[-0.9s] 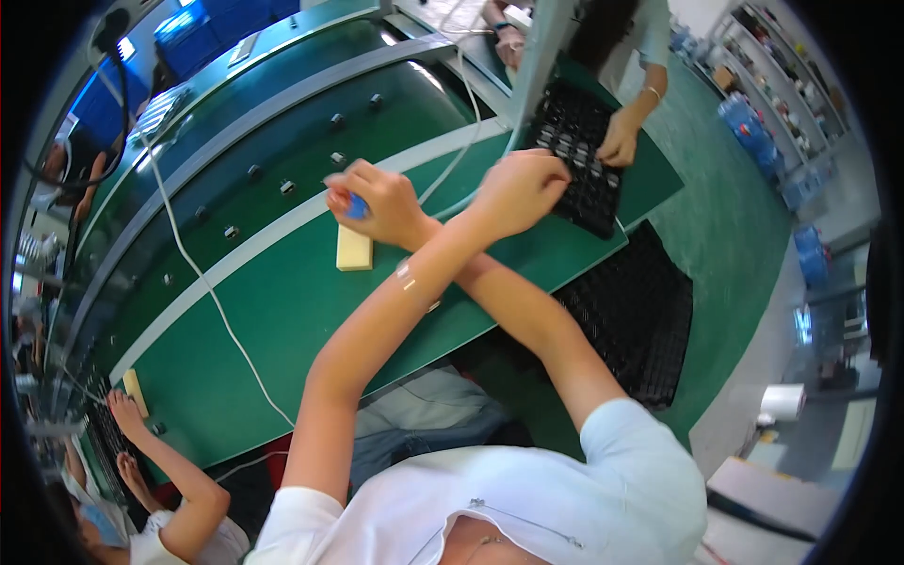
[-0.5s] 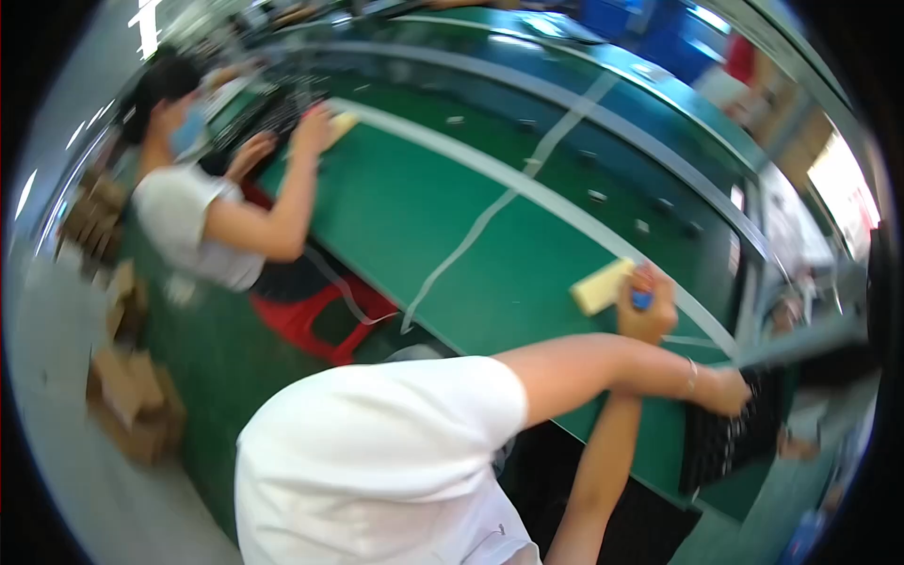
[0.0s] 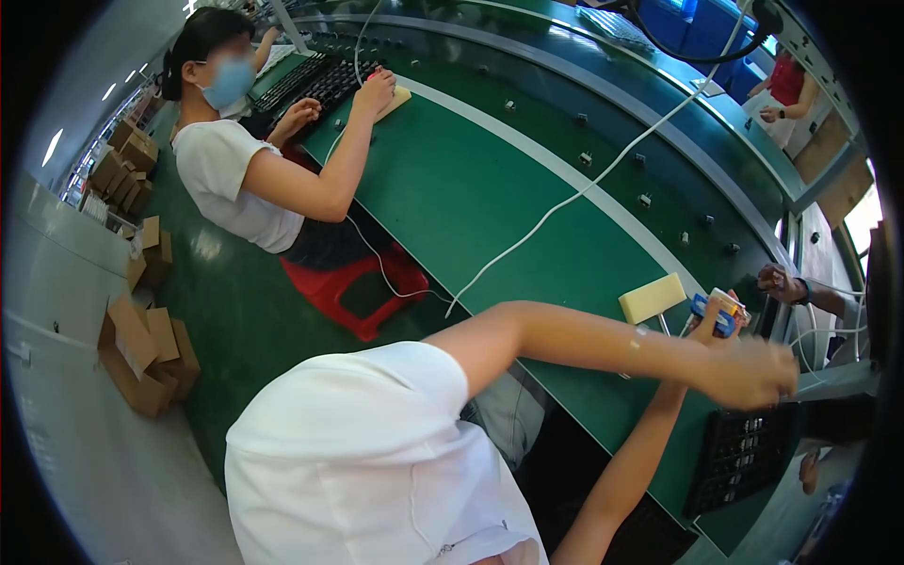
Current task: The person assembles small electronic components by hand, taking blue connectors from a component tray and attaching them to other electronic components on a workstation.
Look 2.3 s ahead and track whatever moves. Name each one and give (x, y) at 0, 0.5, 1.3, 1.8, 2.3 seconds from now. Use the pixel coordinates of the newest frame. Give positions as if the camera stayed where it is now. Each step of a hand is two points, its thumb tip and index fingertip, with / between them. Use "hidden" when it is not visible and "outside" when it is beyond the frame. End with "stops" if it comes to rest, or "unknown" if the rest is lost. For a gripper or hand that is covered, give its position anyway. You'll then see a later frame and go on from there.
blue and clear tester with white cable: (716, 314) (696, 307) (683, 302) (678, 303) (675, 300)
left hand: (769, 398)/(779, 390) (674, 293)/(671, 282) (665, 288)/(657, 287) (660, 287)/(654, 286) (649, 240)/(653, 246)
right hand: (710, 295)/(723, 293) (701, 300)/(701, 296) (684, 294)/(677, 292) (674, 297)/(670, 295) (653, 300)/(679, 292)

